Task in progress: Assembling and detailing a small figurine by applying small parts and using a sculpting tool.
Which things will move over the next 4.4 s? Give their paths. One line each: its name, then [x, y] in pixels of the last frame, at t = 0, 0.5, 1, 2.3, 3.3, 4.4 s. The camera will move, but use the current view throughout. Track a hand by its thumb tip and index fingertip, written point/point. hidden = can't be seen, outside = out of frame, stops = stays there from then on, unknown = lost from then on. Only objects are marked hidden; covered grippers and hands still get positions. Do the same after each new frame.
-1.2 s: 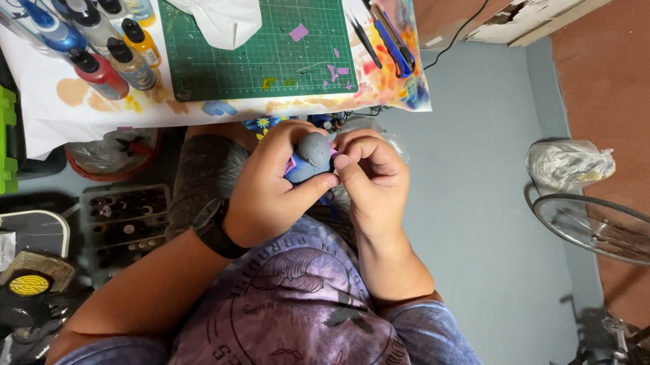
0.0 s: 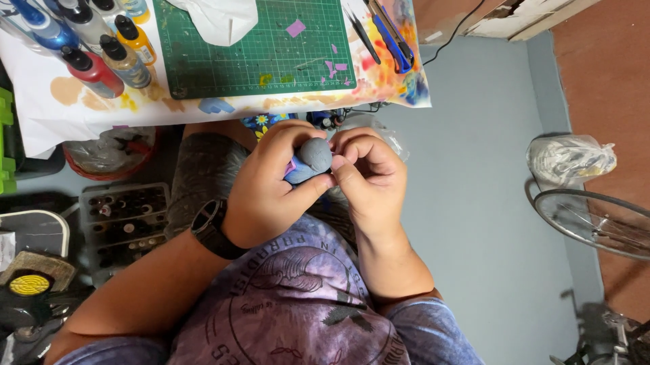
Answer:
left hand: [332, 174]/[320, 138] [331, 169]/[324, 139] [337, 180]/[323, 142] [314, 156]/[314, 144] stops
right hand: [332, 155]/[347, 166] [329, 150]/[344, 168] [343, 163]/[341, 174] [327, 168]/[333, 175] [326, 163]/[332, 170] [329, 161]/[335, 169]

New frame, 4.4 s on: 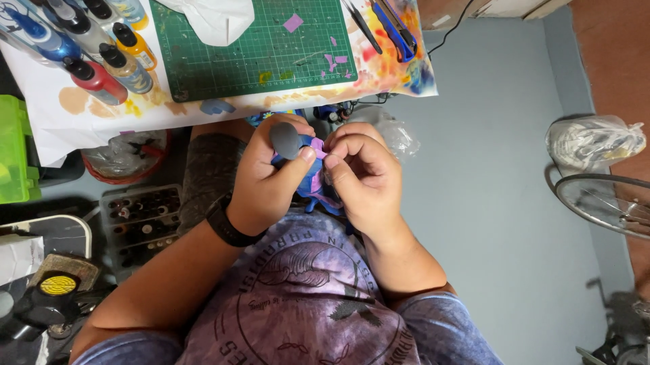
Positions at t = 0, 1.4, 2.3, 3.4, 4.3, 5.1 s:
blue figurine with gray head and purple tape: [307, 168] [311, 169] [320, 169] [326, 163] [335, 169] [341, 176]
left hand: [311, 148]/[308, 136] [316, 159]/[319, 143] [322, 154]/[326, 137] [337, 159]/[340, 137] [346, 166]/[345, 147] [343, 170]/[344, 141]
right hand: [325, 154]/[332, 163] [323, 159]/[350, 155] [352, 159]/[371, 142] [346, 163]/[351, 129] [346, 168]/[351, 127] [365, 147]/[362, 125]

